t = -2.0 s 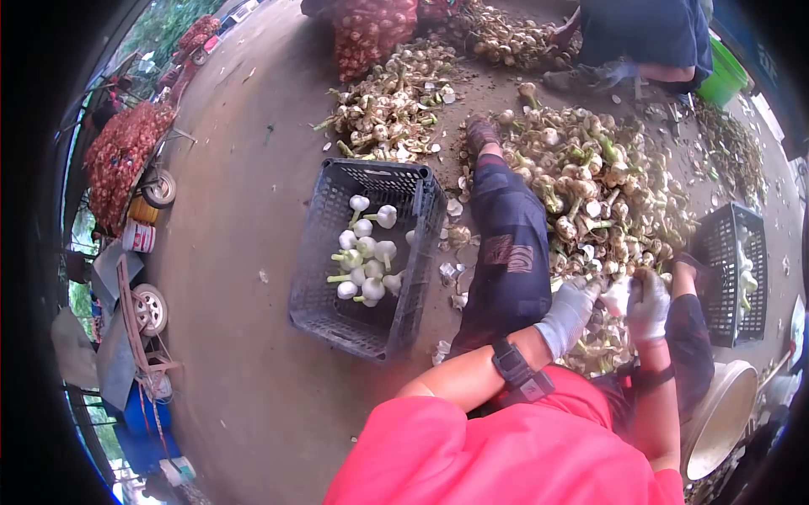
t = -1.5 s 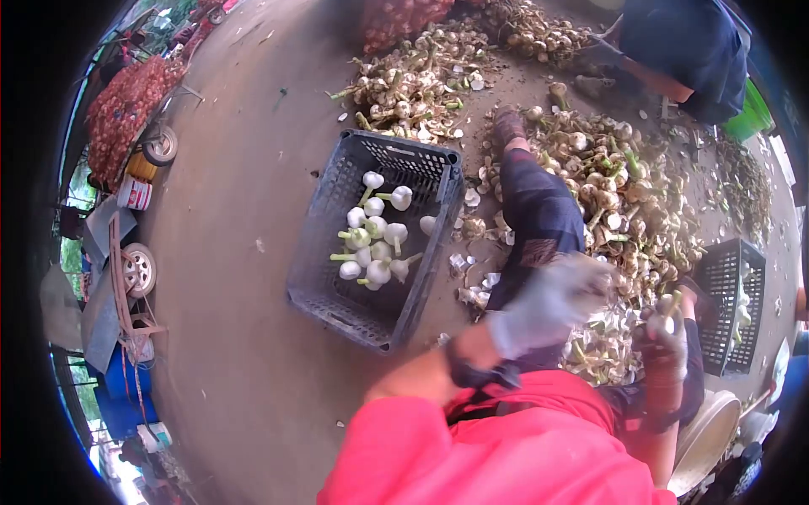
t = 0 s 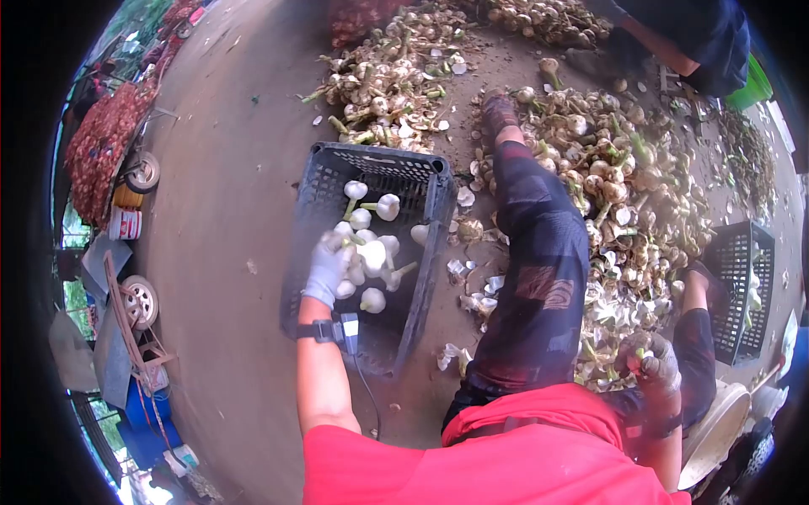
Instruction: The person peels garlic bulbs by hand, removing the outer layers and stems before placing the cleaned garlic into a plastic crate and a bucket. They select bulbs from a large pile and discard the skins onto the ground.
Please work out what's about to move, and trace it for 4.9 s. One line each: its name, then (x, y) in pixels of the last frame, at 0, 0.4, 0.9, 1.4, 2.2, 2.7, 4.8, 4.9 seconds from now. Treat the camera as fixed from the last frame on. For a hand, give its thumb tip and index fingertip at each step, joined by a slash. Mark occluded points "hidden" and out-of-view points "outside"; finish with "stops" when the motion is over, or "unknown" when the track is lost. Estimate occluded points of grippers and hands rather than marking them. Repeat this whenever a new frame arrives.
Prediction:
small peeled garlic bulb with green stem: (642, 356) (645, 345) (712, 429) (736, 470) hidden hidden hidden hidden
large white peeled garlic bulb: (370, 255) (463, 286) (698, 355) hidden hidden hidden hidden hidden
garlic bulb with long stem: hidden hidden hidden hidden hidden (687, 339) (681, 392) (677, 389)
left hand: (348, 243)/(349, 242) (360, 214)/(357, 214) (691, 372)/(696, 348) (724, 420)/(730, 415) (630, 295)/(624, 300) (682, 356)/(686, 325) (687, 383)/(689, 375) (687, 382)/(685, 369)
right hand: (645, 363)/(634, 352) (647, 344)/(640, 345) (715, 431)/(713, 408) (726, 472)/(735, 466) (630, 283)/(632, 268) (703, 357)/(697, 328) (691, 396)/(684, 384) (664, 395)/(674, 374)

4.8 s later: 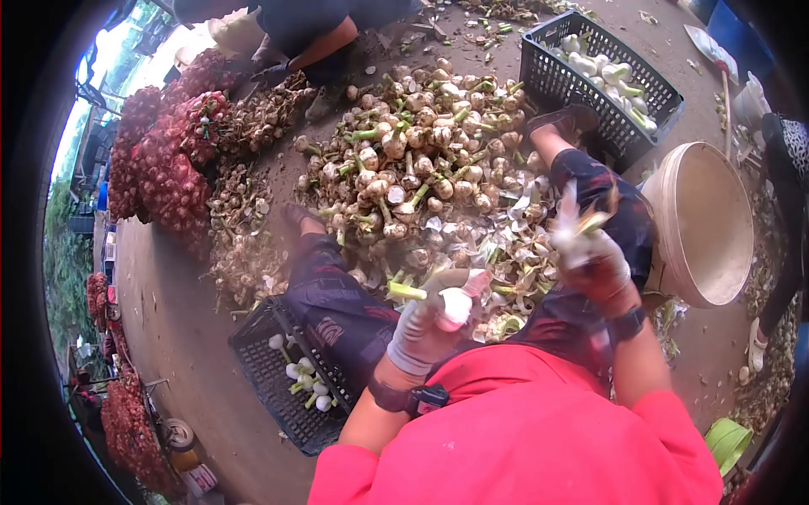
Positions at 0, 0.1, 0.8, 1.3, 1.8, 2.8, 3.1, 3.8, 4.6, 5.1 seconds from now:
garlic bulb with long stem: (453, 307) (459, 304) (457, 297) (444, 297) (472, 307) (479, 279) (489, 289) (471, 279) (469, 274) (461, 314)
left hand: (426, 304)/(465, 278) (440, 297)/(470, 271) (444, 284)/(455, 255) (428, 278)/(448, 242) (468, 300)/(469, 238) (450, 247)/(487, 251) (450, 277)/(484, 258) (452, 265)/(466, 249) (469, 269)/(466, 245) (436, 305)/(451, 259)
right hand: (562, 259)/(547, 256) (542, 284)/(540, 254) (495, 297)/(493, 270) (508, 314)/(502, 285) (466, 309)/(469, 310) (511, 290)/(492, 283) (526, 295)/(510, 303) (492, 290)/(501, 276) (482, 290)/(489, 288) (493, 304)/(500, 303)

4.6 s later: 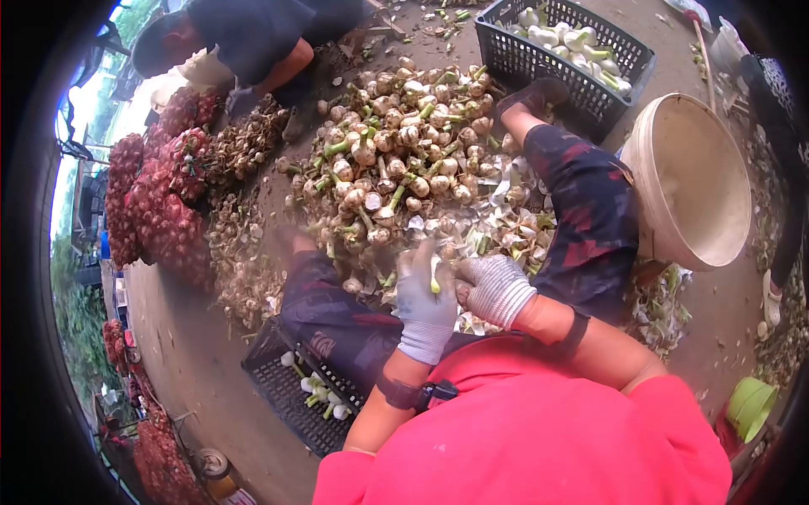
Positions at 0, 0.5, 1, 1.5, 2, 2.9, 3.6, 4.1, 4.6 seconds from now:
garlic bulb with long stem: (439, 271) (423, 315) (425, 302) (442, 294) (427, 280) (418, 271) (435, 273) (669, 132) hidden
left hand: (436, 267)/(430, 244) (395, 309)/(407, 261) (411, 285)/(431, 253) (356, 294)/(425, 240) (395, 253)/(419, 251) (405, 259)/(428, 254) (419, 251)/(440, 248) (637, 140)/(614, 85) (456, 173)/(457, 167)
right hand: (454, 285)/(464, 282) (469, 298)/(478, 295) (459, 310)/(465, 304) (463, 284)/(461, 298) (459, 283)/(452, 293) (499, 259)/(480, 208) (494, 245)/(473, 210) (508, 238)/(500, 235) (506, 221)/(492, 215)

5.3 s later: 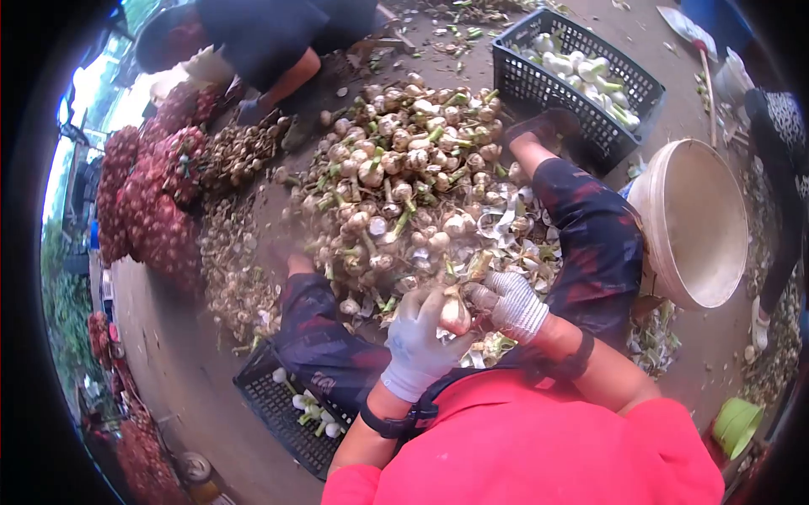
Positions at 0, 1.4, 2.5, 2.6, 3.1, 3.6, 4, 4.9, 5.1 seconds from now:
garlic bulb with green stem: (453, 314) (368, 319) (382, 317) (296, 349) hidden hidden hidden hidden hidden
garlic bulb with green stem: hidden hidden hidden hidden hidden (440, 321) (449, 355) (427, 324) (423, 316)
left hand: (463, 328)/(445, 287) (340, 317)/(356, 300) (346, 320)/(360, 308) (274, 357)/(281, 341) (414, 315)/(412, 298) (454, 346)/(425, 296) (451, 360)/(448, 343) (388, 309)/(411, 314) (410, 323)/(407, 318)
right hand: (466, 290)/(469, 299) (491, 376)/(490, 384) (457, 315)/(454, 304) (460, 285)/(446, 271) (459, 238)/(457, 217) (469, 309)/(459, 305) (464, 332)/(465, 350) (565, 294)/(544, 280) (512, 305)/(512, 274)

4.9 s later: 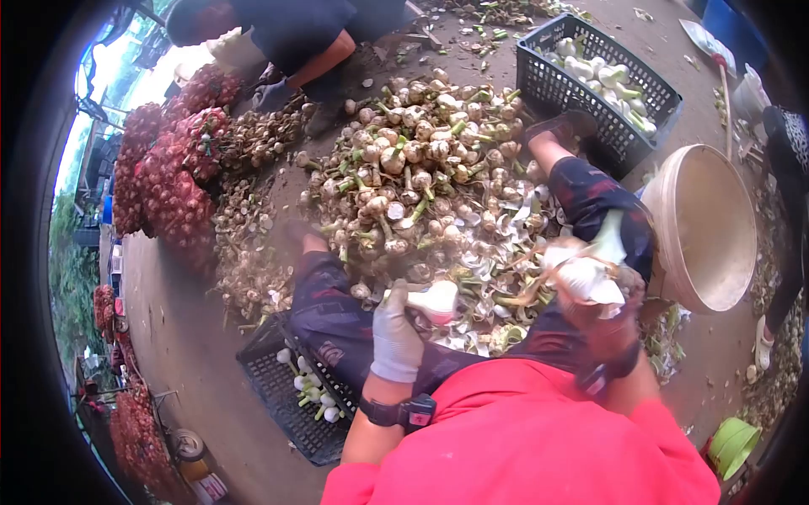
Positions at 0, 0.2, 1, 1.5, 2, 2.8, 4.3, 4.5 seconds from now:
garlic bulb with green stem: (439, 300) (436, 291) (405, 324) (379, 348) hidden hidden hidden hidden
garlic bulb with green stem: hidden hidden hidden hidden hidden (475, 317) (463, 324) (461, 329)
left hand: (402, 283)/(424, 290) (422, 297)/(420, 291) (383, 353)/(380, 347) (344, 370)/(345, 363) (420, 318)/(416, 308) (481, 329)/(470, 291) (479, 341)/(456, 289) (469, 334)/(467, 295)
right hand: (576, 275)/(556, 262) (523, 290)/(525, 260) (547, 354)/(548, 351) (492, 311)/(467, 284) (450, 251)/(443, 223) (491, 297)/(482, 306) (487, 316)/(481, 320) (488, 321)/(479, 321)

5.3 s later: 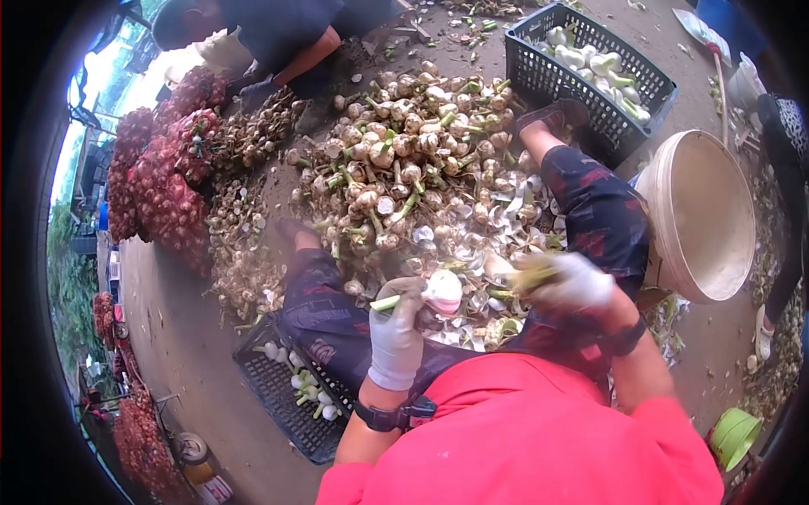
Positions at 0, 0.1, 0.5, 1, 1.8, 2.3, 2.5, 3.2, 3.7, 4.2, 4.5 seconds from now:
garlic bulb with green stem: (441, 292) (453, 286) (473, 297) (481, 342) (472, 328) (674, 195) hidden hidden hidden hidden hidden
garlic bulb with short stem: hidden hidden hidden hidden hidden hidden hidden (478, 303) (478, 315) (495, 305) (491, 305)
left hand: (413, 291)/(421, 283) (437, 295)/(437, 285) (473, 322)/(484, 302) (458, 361)/(464, 352) (443, 335)/(448, 325) (459, 308)/(456, 293) (451, 242)/(452, 227) (481, 320)/(472, 275) (464, 295)/(509, 291) (486, 315)/(499, 283) (475, 308)/(485, 288)
right hand: (553, 259)/(527, 253) (524, 291)/(525, 254) (489, 307)/(495, 301) (510, 308)/(517, 303) (539, 312)/(526, 280) (671, 235)/(677, 191) (622, 227)/(625, 182) (492, 289)/(484, 297) (501, 312)/(483, 312) (521, 313)/(504, 312) (516, 297)/(513, 301)

